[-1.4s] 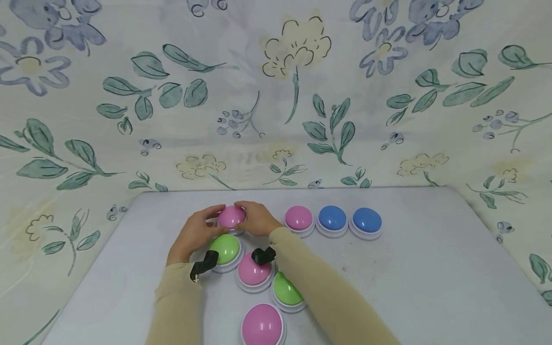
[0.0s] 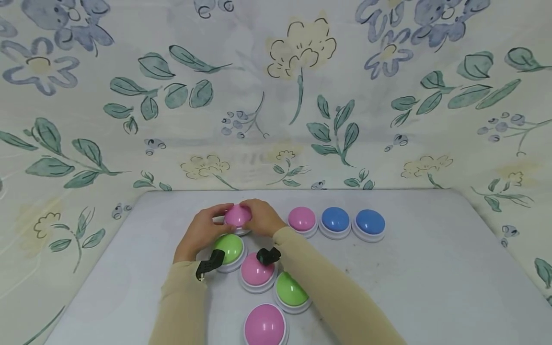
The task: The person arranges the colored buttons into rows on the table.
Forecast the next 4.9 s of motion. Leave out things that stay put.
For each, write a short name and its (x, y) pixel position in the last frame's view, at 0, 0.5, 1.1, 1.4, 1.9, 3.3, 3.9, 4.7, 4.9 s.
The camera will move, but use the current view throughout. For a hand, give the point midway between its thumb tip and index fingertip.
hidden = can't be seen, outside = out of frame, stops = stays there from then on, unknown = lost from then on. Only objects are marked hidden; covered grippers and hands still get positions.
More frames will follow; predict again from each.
pink dome button: (238, 217) (243, 217) (249, 218) (253, 219) (258, 221) (265, 221) stops
left hand: (221, 215) (227, 215) (231, 216) (236, 216) (241, 218) (249, 219) (250, 219) (252, 225) (256, 236)
right hand: (229, 214) (234, 213) (239, 215) (244, 215) (249, 216) (256, 216) (276, 219) (301, 245) (300, 251)

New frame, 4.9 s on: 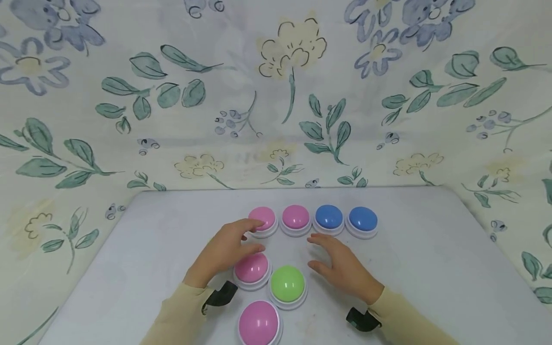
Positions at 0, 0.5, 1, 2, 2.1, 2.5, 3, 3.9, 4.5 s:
green dome button: (287, 286) (287, 286) (287, 286) (288, 285) (288, 285) (294, 283) (311, 280) (348, 262) (365, 254)
left hand: (250, 234) (254, 260) (264, 283) (269, 283) (269, 284) (273, 282) (291, 278) (326, 261) (344, 253)
right hand: (294, 249) (289, 262) (282, 273) (279, 279) (279, 279) (284, 279) (300, 276) (335, 261) (352, 253)

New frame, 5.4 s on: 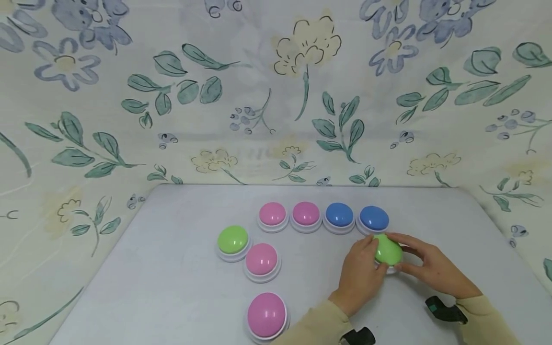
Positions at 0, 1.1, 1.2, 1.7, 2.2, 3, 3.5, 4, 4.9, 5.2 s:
left hand: (366, 248) (368, 250) (367, 250) (367, 250) (368, 249) (351, 247) (306, 247) (276, 261) (250, 290) (246, 302)
right hand: (373, 249) (374, 251) (374, 251) (375, 251) (375, 250) (367, 245) (341, 255) (316, 265) (284, 285) (276, 289)

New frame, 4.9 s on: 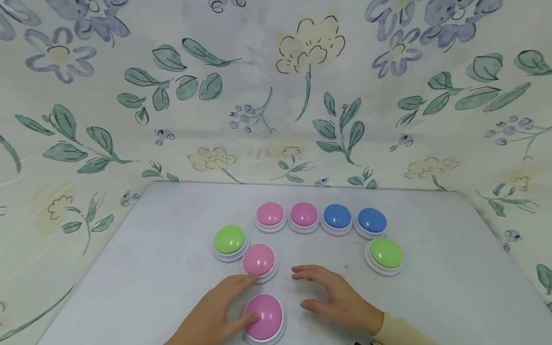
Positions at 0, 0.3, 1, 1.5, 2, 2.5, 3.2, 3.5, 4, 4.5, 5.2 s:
pink dome button: (263, 317) (263, 317) (263, 318) (264, 319) (275, 312) (289, 303) (306, 294) (312, 288) (323, 277) (333, 266) (344, 258)
left hand: (248, 292) (243, 304) (245, 313) (246, 312) (257, 304) (270, 297) (286, 287) (292, 281) (303, 271) (313, 261) (324, 251)
right hand: (282, 287) (273, 290) (256, 308) (254, 312) (262, 303) (277, 295) (294, 285) (299, 280) (310, 271) (321, 261) (331, 252)

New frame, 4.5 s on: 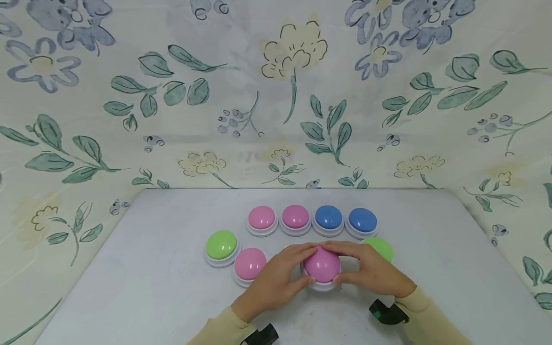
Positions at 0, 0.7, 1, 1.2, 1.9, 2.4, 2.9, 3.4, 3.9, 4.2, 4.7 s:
pink dome button: (322, 265) (333, 257) (337, 254) stops
left hand: (303, 261) (314, 251) (317, 248) (317, 247) (316, 245) (317, 246) (317, 246) (315, 243) (289, 243) (277, 245) (253, 248)
right hand: (311, 261) (321, 252) (324, 249) (325, 249) (325, 247) (326, 247) (326, 247) (325, 247) (315, 247) (302, 248) (285, 253)

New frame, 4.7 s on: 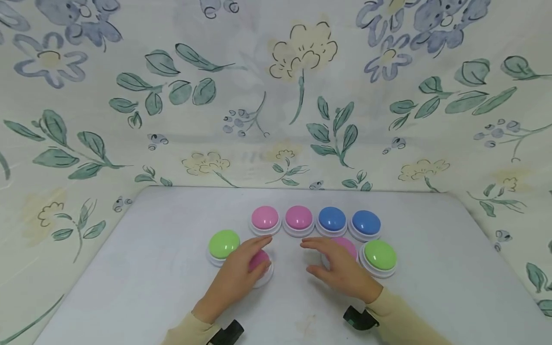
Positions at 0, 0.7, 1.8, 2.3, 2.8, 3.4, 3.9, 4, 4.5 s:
pink dome button: (255, 265) (255, 265) (254, 265) (254, 265) (254, 265) (254, 264) (257, 262) (258, 261) (264, 256)
left hand: (257, 249) (237, 255) (237, 261) (236, 262) (237, 262) (237, 263) (239, 260) (240, 259) (248, 253)
right hand: (289, 254) (267, 252) (247, 260) (247, 261) (247, 262) (248, 260) (250, 257) (250, 256) (257, 251)

